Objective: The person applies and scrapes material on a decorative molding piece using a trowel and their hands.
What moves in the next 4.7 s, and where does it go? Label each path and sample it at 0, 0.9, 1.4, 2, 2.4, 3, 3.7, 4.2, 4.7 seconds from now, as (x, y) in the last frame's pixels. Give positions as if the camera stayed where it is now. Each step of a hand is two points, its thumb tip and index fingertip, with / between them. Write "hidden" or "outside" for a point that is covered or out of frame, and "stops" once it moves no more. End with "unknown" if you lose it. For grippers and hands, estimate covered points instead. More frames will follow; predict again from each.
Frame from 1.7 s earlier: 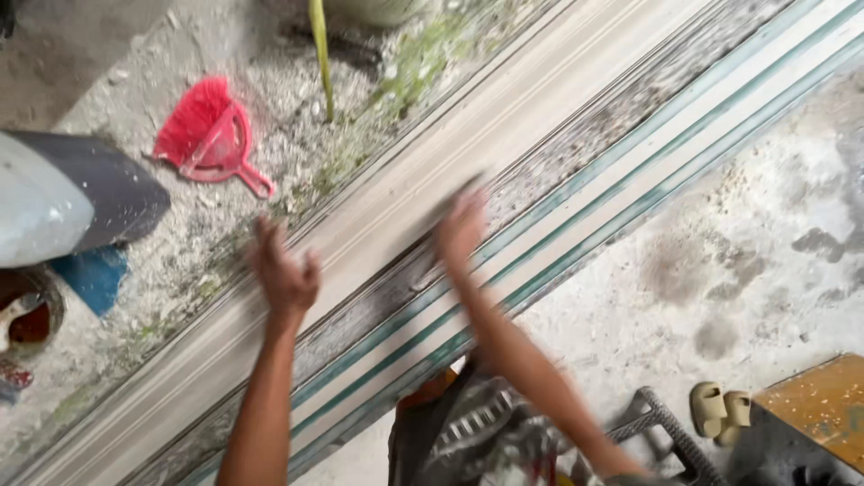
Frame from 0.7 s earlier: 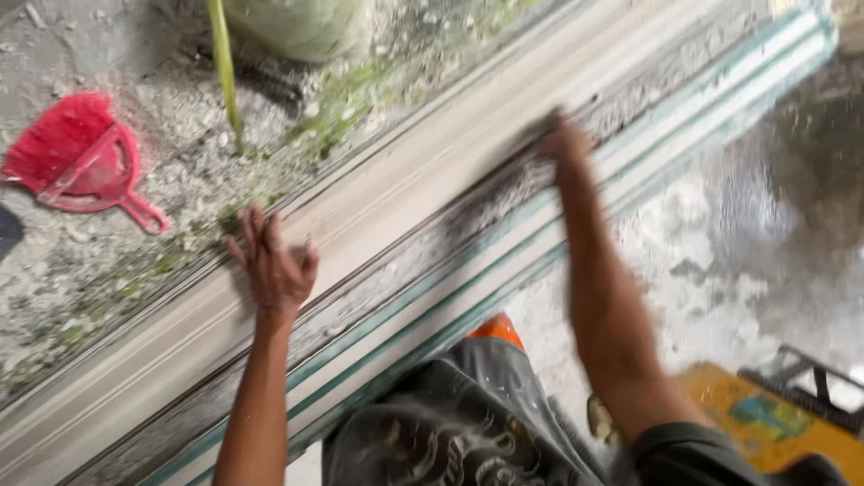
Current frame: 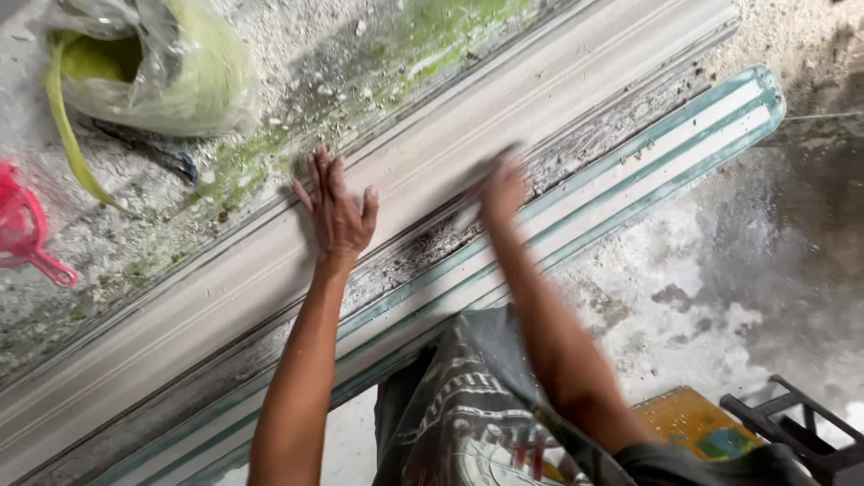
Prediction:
small metal scraper trowel: (499, 169) (686, 64) (831, 41) (508, 170) (590, 129) (578, 125) outside (665, 75) (396, 261)
left hand: (375, 194)/(340, 163) (376, 202)/(345, 177) (368, 203)/(337, 179) (360, 192)/(330, 172) (359, 214)/(321, 204) (465, 291)/(442, 311) (493, 341)/(473, 357) (545, 373)/(527, 389) (538, 448)/(532, 458)
right hand: (487, 163)/(493, 177) (655, 108)/(659, 87) (833, 26)/(846, 32) (517, 189)/(512, 181) (622, 134)/(606, 122) (607, 139)/(607, 131) outside (690, 85)/(669, 80) (412, 274)/(410, 258)

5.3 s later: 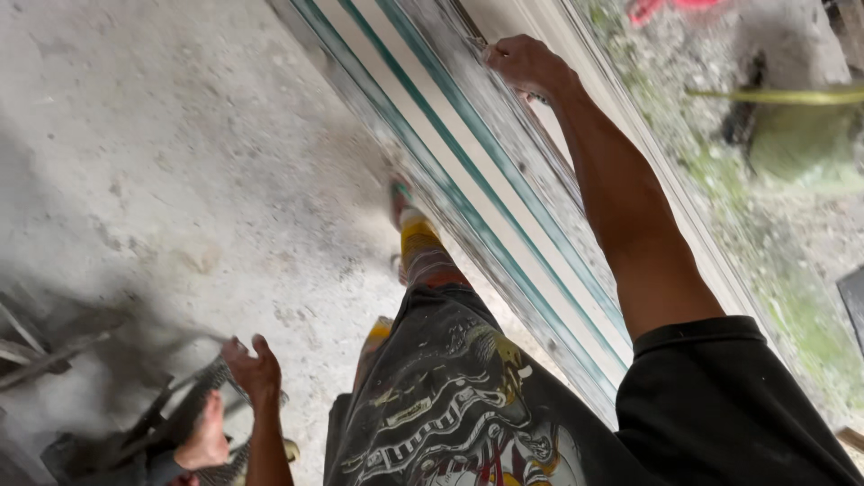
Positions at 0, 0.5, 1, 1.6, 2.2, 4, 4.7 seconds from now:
small metal scraper trowel: (491, 54) (556, 105) (664, 266) (736, 317) (644, 362) (733, 424) (732, 416)
left hand: (255, 340)/(233, 340) (321, 371)/(300, 371) (353, 365)/(325, 352) (373, 349)/(356, 337) (374, 360)/(354, 348) (454, 397)/(434, 388) (458, 284)/(450, 269)
right hand: (487, 59)/(488, 71) (550, 104)/(549, 116) (657, 281)/(651, 263) (734, 327)/(731, 342) (646, 373)/(640, 373) (741, 419)/(730, 412) (739, 410)/(728, 411)

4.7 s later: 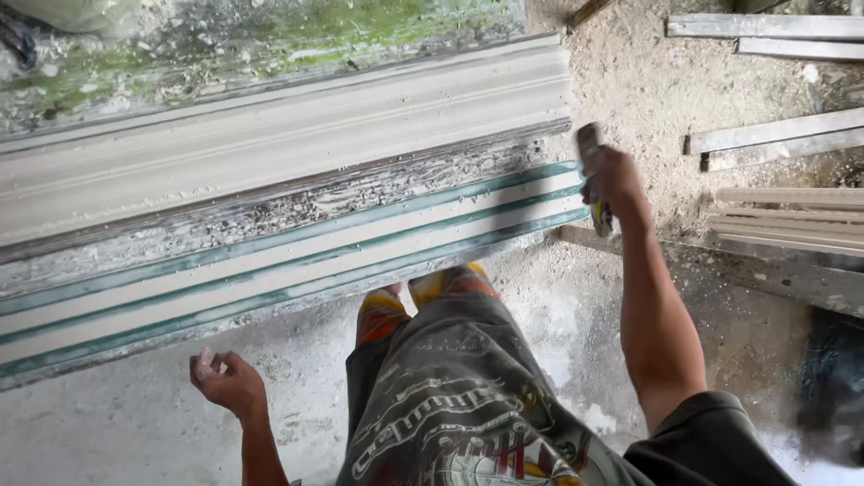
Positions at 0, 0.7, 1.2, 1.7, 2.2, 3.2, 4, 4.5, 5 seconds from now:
small metal scraper trowel: (593, 173) (596, 154) (593, 82) (434, 69) (689, 37) (532, 61) (542, 51) (522, 55) (449, 66)
left hand: (225, 361)/(211, 355) (246, 329)/(235, 322) (262, 185)/(228, 183) (272, 156)/(224, 170) (272, 155)/(227, 172) (273, 152)/(227, 170) (273, 158)/(229, 174) (277, 147)/(227, 165) (274, 143)/(230, 162)
right hand: (589, 161)/(587, 170) (589, 157)/(588, 154) (596, 101)/(594, 99) (450, 88)/(452, 93) (673, 59)/(642, 48) (549, 65)/(560, 71) (551, 59)/(536, 56) (527, 62)/(518, 56) (455, 75)/(454, 71)

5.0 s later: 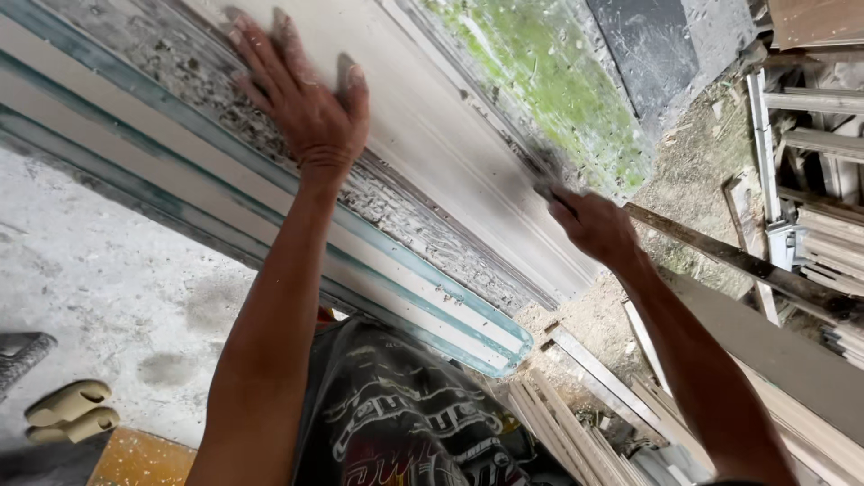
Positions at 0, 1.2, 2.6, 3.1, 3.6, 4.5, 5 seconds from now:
small metal scraper trowel: (551, 193) (432, 75) outside hidden hidden hidden hidden
left hand: (353, 74)/(281, 29) outside unknown
right hand: (550, 209)/(547, 197) (419, 78)/(432, 75) unknown

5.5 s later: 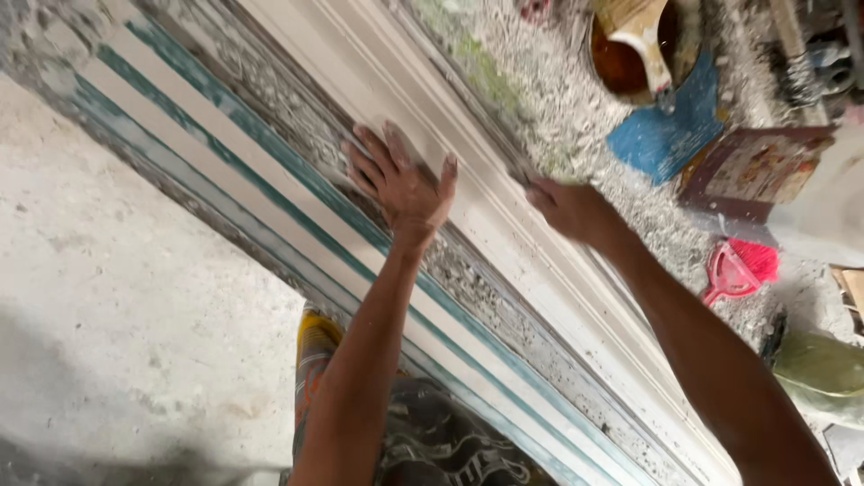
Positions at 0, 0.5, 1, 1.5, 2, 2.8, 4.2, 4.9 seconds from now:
small metal scraper trowel: (532, 184) outside outside outside outside outside outside outside
left hand: (457, 162)/(385, 128) (407, 155)/(371, 129) outside outside outside outside outside outside
right hand: (534, 203)/(532, 190) outside outside outside outside outside outside outside

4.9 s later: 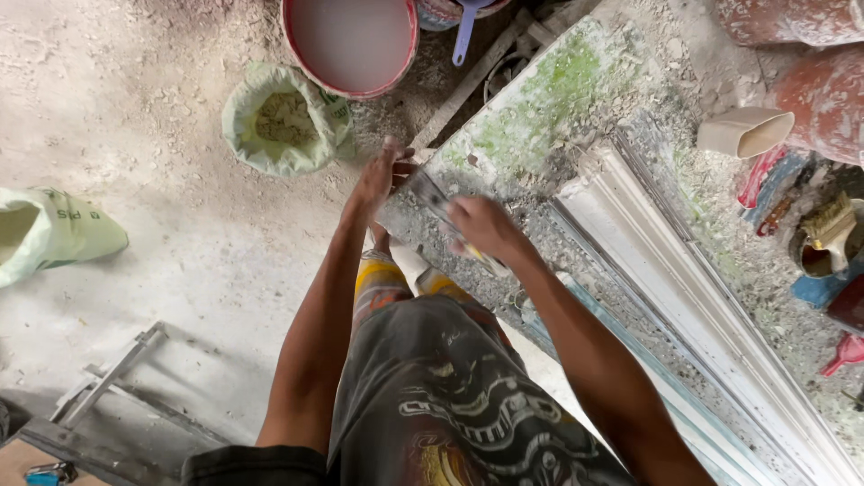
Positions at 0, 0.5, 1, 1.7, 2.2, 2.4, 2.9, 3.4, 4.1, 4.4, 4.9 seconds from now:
small metal scraper trowel: (448, 216) (487, 174) (498, 270) (598, 134) (722, 302) (664, 220) (772, 373) (731, 318) (745, 337) (745, 318) (758, 340)
left hand: (393, 138)/(418, 152) (403, 152)/(414, 174) (335, 183)/(339, 190) (352, 133)/(317, 120) (319, 157)/(291, 135) (537, 130)/(524, 97) (654, 245)/(668, 225) (661, 240)/(667, 212) (671, 242)/(670, 210) (674, 244)/(671, 210) (683, 252)/(676, 213)
right hand: (441, 220)/(446, 229) (479, 174)/(484, 196) (501, 258)/(487, 254) (636, 142)/(614, 140) (749, 298)/(727, 292) (678, 223)/(680, 217) (784, 356)/(783, 363) (751, 310)/(725, 304) (774, 346)/(755, 335) (750, 325)/(751, 315) (773, 342)/(765, 333)

